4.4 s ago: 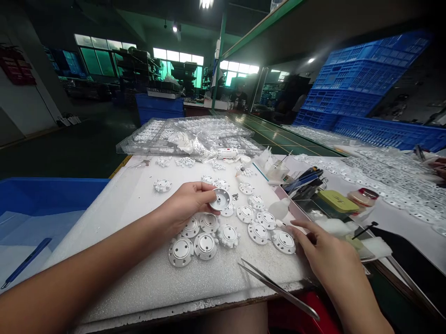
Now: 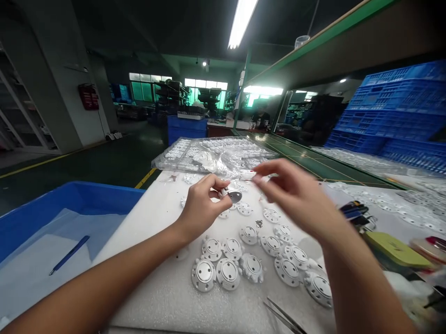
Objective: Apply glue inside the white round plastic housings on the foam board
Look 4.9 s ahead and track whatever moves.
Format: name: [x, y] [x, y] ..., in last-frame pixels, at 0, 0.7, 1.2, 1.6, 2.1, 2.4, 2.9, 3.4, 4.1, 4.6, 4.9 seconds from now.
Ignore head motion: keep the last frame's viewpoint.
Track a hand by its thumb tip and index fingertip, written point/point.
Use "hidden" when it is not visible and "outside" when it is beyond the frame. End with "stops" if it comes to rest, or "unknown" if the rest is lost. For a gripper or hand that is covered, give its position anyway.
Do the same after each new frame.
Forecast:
white round plastic housing: [232, 196] [236, 199] [234, 200] [236, 199] [236, 202] [236, 199] [245, 189] [239, 194] stops
left hand: [230, 195]/[228, 192] [237, 196]/[232, 190] [234, 197]/[231, 191] [234, 184]/[237, 193] [239, 199]/[237, 200] [238, 197]/[236, 190] [206, 178]/[206, 177] [214, 181]/[210, 183] [240, 189]/[240, 186] [242, 201]/[242, 190] [236, 199]/[238, 193]

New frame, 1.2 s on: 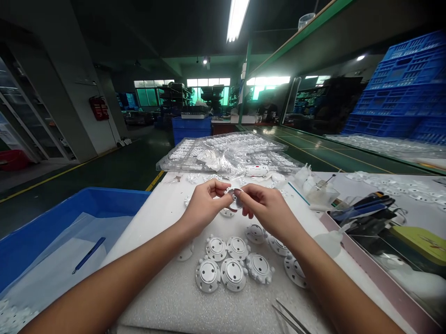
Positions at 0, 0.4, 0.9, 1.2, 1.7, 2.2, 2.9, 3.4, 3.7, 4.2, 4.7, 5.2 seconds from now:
white round plastic housing: [236, 199] [237, 197] [238, 200] [237, 197] [246, 187] [240, 192] [236, 191] [240, 191] [238, 192] [242, 201] [246, 216] [245, 222]
translucent white glue bottle: [330, 243] [330, 243] [330, 243] [330, 243] [330, 243] [330, 243] [330, 243] [330, 243] [330, 243] [330, 243] [319, 231] [305, 215]
left hand: [235, 195]/[231, 189] [233, 182]/[238, 191] [240, 197]/[238, 198] [238, 195]/[237, 188] [208, 178]/[208, 176] [217, 180]/[214, 182] [238, 187]/[238, 183] [241, 199]/[240, 188] [235, 198]/[236, 191] [243, 205]/[234, 200] [250, 216]/[240, 209] [246, 224]/[243, 216]
right hand: [236, 192]/[240, 206] [239, 191]/[246, 207] [241, 196]/[249, 210] [238, 193]/[243, 205] [250, 185]/[249, 189] [247, 191]/[244, 193] [245, 198]/[239, 186] [248, 195]/[246, 186] [246, 194]/[244, 187] unknown

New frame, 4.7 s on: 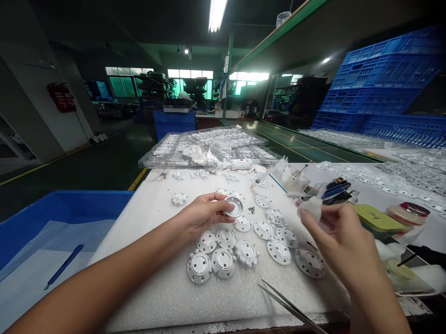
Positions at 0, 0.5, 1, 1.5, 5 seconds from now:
white round plastic housing: [233, 207] [233, 212] [234, 217] stops
translucent white glue bottle: [295, 214] [285, 202] [278, 209] [282, 209] [304, 225]
thin black applicator stick: [406, 259] [406, 259] [406, 259] [406, 259] [378, 209]
left hand: [237, 207]/[228, 201] [234, 215]/[230, 207] [237, 217]/[234, 210] [237, 217]/[230, 210] [239, 220]/[231, 212]

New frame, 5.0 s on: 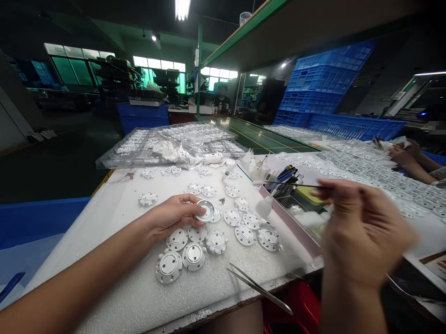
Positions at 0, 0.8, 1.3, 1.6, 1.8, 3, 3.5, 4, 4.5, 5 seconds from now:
white round plastic housing: [204, 211] [205, 207] [206, 207] [204, 206] [206, 208] [205, 210] [206, 211] [205, 206] [196, 192] [194, 206]
thin black applicator stick: [310, 186] [227, 194] [229, 193] [325, 201] [342, 208] [332, 223] stops
left hand: [208, 211]/[200, 205] [208, 207]/[200, 199] [207, 208]/[200, 200] [206, 207]/[200, 200] [208, 209]/[202, 203] [209, 211]/[203, 204] [211, 213]/[203, 206] [210, 207]/[201, 202] [201, 194]/[192, 189] [200, 175]/[199, 177]
right hand: [323, 182]/[310, 178] [246, 189]/[237, 190] [253, 188]/[244, 188] [348, 194]/[328, 194] [361, 202]/[344, 201] [372, 231]/[365, 225] [404, 243]/[403, 251] unknown

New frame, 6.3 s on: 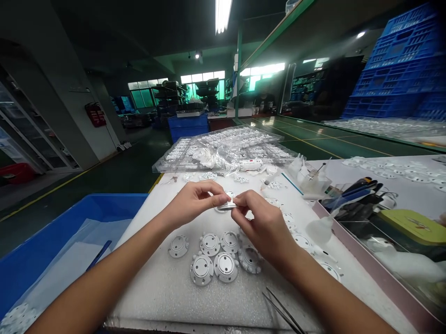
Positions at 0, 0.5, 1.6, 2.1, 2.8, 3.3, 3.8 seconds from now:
translucent white glue bottle: [320, 231] [320, 231] [320, 231] [320, 231] [293, 176] [284, 199] [279, 201]
left hand: [229, 198]/[231, 201] [229, 215]/[233, 199] [227, 216]/[232, 203] [223, 215]/[231, 209] [224, 198]/[218, 193] [228, 201]/[224, 199] [232, 206]/[227, 202]
right hand: [238, 206]/[238, 208] [240, 206]/[239, 206] [238, 208]/[237, 207] [351, 229]/[374, 227] [283, 178]/[291, 155] [283, 193]/[295, 183] [277, 195]/[289, 185]

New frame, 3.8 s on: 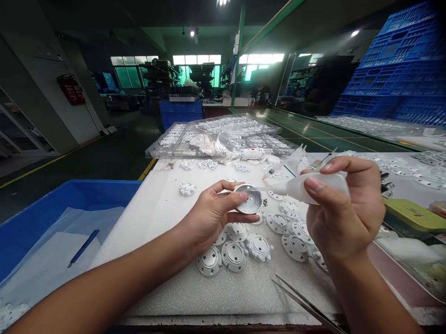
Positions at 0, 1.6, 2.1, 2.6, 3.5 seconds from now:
white round plastic housing: [247, 199] [233, 185] [234, 189] [240, 196] [248, 206]
translucent white glue bottle: [315, 188] [324, 216] [324, 216] [324, 216] hidden
thin black applicator stick: hidden hidden hidden outside [297, 198]
left hand: [248, 194]/[241, 190] [236, 182]/[225, 179] [238, 185]/[229, 181] [245, 191]/[237, 188] [252, 202]/[242, 197]

